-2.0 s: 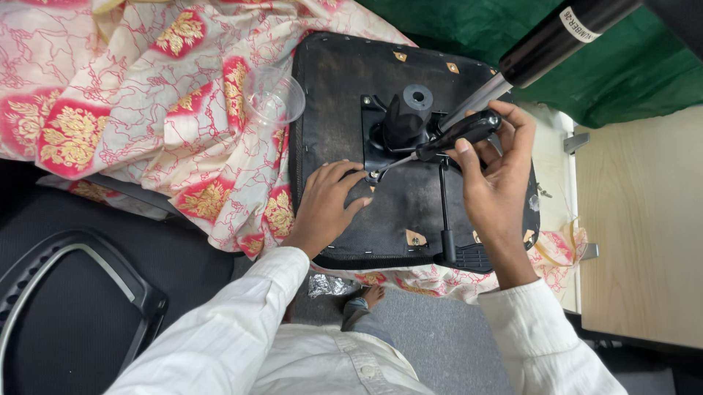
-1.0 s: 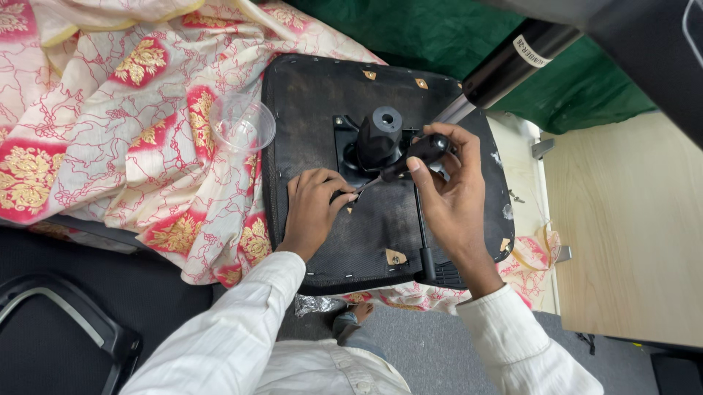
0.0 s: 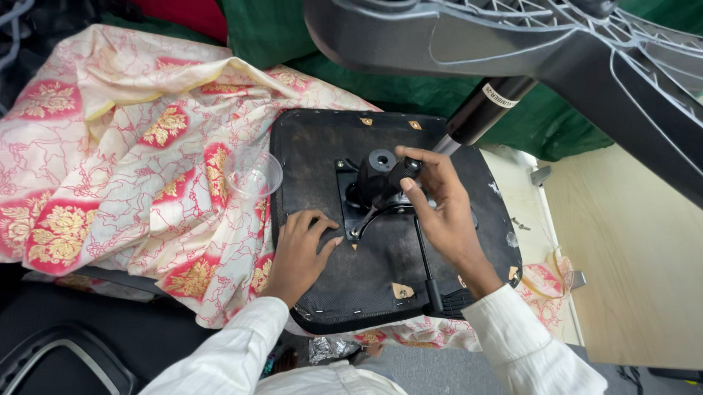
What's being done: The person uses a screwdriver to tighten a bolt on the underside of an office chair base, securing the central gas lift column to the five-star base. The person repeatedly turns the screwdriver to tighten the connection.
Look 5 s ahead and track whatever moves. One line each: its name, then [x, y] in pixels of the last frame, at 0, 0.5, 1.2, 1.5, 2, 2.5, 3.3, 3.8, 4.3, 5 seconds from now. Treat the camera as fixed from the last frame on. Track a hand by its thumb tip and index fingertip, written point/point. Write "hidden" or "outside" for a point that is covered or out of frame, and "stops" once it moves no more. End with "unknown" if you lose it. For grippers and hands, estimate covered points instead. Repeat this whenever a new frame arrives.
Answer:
black-handled screwdriver: [388, 193] [383, 191] [383, 192] [383, 189] [385, 194] [382, 193] [389, 196] [367, 189] [376, 187] [374, 190]
left hand: [339, 241]/[334, 227] [364, 257]/[332, 222] [364, 255]/[336, 223] [363, 255]/[335, 225] [362, 255]/[335, 225] [361, 254]/[334, 225] [353, 236]/[349, 225] stops
right hand: [399, 184]/[404, 155] [390, 173]/[396, 155] [384, 180]/[392, 160] [394, 175]/[392, 151] [387, 180]/[396, 168] [393, 186]/[392, 161] [387, 180]/[404, 168] [366, 188]/[380, 150] [368, 168]/[394, 150] [386, 178]/[381, 151]

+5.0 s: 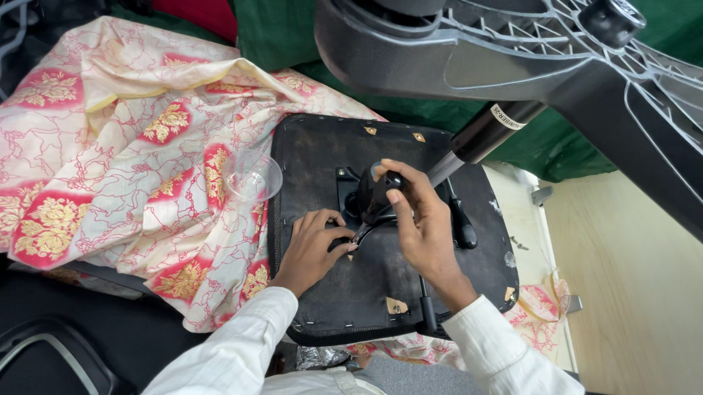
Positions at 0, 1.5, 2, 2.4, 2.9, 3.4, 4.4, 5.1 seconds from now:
black-handled screwdriver: [378, 202] [384, 211] [385, 202] [392, 204] [378, 203] [370, 206] [373, 207] [383, 203]
left hand: [354, 248]/[351, 238] [352, 247]/[349, 236] [353, 250]/[350, 237] [353, 255]/[352, 238] [350, 256]/[345, 241] [348, 258]/[342, 228] [365, 265]/[337, 226] [358, 251]/[338, 226]
right hand: [391, 191]/[387, 164] [382, 199]/[394, 180] [401, 185]/[396, 174] [401, 180]/[407, 168] [397, 190]/[390, 167] [373, 191]/[378, 174] [386, 198]/[379, 174] [398, 187]/[394, 167]

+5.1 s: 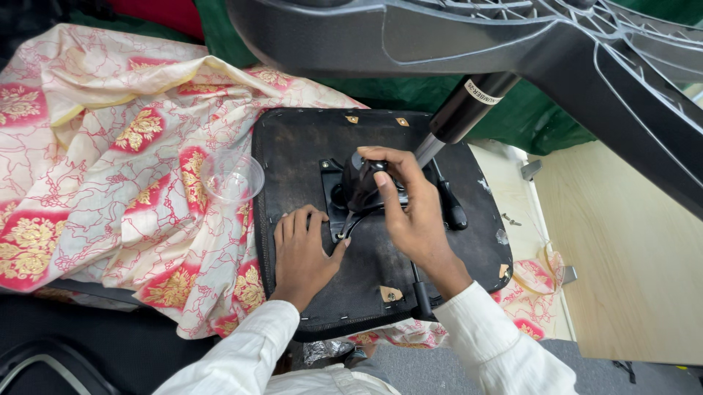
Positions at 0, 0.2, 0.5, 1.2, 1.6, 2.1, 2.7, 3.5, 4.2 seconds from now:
black-handled screwdriver: [362, 194] [372, 195] [367, 197] [353, 199] [360, 204] [349, 198] [367, 192] [366, 199] [367, 210]
left hand: [346, 243]/[324, 220] [343, 244]/[324, 220] [351, 248]/[323, 222] [339, 238]/[338, 230] [340, 243]/[334, 229] [336, 245]/[325, 225] [339, 237]/[339, 228] [341, 253]/[330, 218] [341, 255]/[329, 219]
right hand: [377, 177]/[371, 156] [380, 179]/[384, 160] [374, 182]/[378, 167] [361, 192]/[359, 168] [361, 192]/[369, 177] [353, 187]/[343, 174] [361, 178]/[371, 159] [379, 189]/[367, 166] [378, 172]/[363, 187]

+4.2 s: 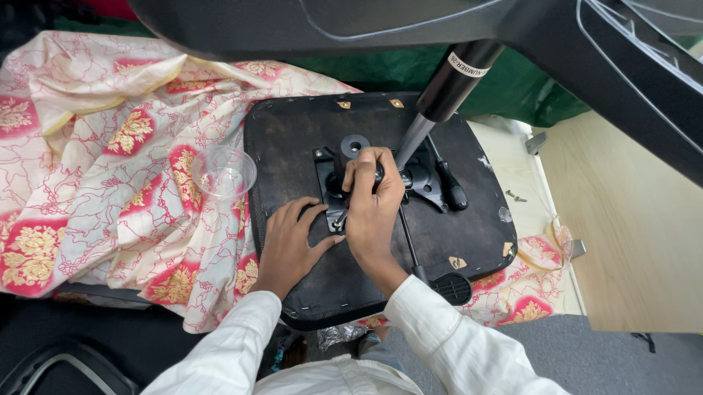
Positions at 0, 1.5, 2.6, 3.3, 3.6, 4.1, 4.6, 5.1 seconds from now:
black-handled screwdriver: [356, 194] [337, 182] [353, 176] [366, 174] [368, 175] [369, 178] [365, 180] [347, 178]
left hand: [338, 241]/[323, 205] [319, 227]/[317, 213] [307, 221]/[303, 208] stops
right hand: [364, 153]/[350, 170] [319, 164]/[332, 150] [355, 162]/[363, 136] [384, 148]/[384, 129] [372, 150]/[380, 133] [381, 155]/[385, 138] [374, 161]/[376, 142] [359, 156]/[350, 137]

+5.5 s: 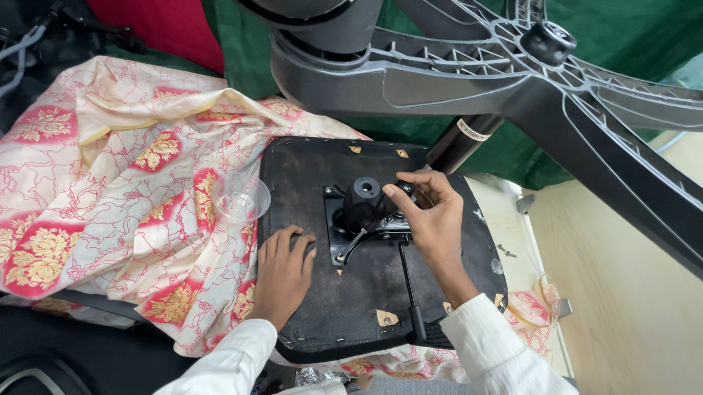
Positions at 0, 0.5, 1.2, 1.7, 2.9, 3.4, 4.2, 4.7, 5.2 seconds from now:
black-handled screwdriver: [380, 213] [380, 218] [382, 222] [376, 222] [372, 229] [362, 223] [362, 213] [360, 211] [360, 218]
left hand: [312, 254]/[311, 238] [314, 252]/[312, 238] [314, 255]/[312, 238] [338, 273]/[335, 252] [341, 261]/[340, 255] [340, 259]/[334, 253] [337, 257]/[339, 248] [349, 241]/[354, 232] [355, 241]/[350, 237]
right hand: [388, 189]/[397, 178] [396, 198]/[397, 184] [392, 202]/[399, 192] [382, 204]/[392, 191] [376, 216]/[385, 205] [370, 211]/[385, 199] [381, 195]/[371, 178] [380, 197]/[365, 184] [394, 189]/[379, 196]

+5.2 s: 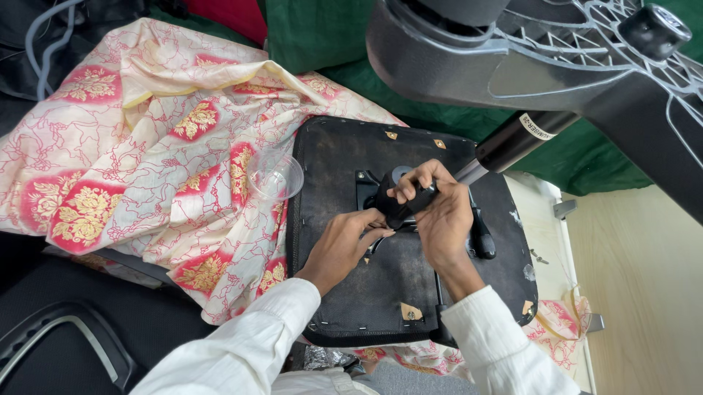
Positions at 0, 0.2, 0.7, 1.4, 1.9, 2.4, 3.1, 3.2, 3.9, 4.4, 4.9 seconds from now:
black-handled screwdriver: [402, 208] [401, 213] [396, 211] [398, 223] [388, 217] [382, 208] [399, 203] [397, 200] [382, 201] [369, 197] [399, 207]
left hand: [391, 232]/[385, 227] [391, 234]/[381, 227] [386, 239]/[376, 229] [372, 248]/[373, 241] [367, 245]/[367, 239] [363, 255]/[358, 234] [363, 256]/[357, 242] stops
right hand: [443, 182]/[426, 188] [430, 176]/[430, 199] [414, 154]/[408, 197] [394, 193]/[418, 222] [412, 172]/[387, 207] [383, 161]/[405, 198] [390, 169]/[415, 185] [379, 175]/[409, 171] [360, 195]/[384, 184] [362, 200]/[370, 159] [401, 181]/[412, 168]

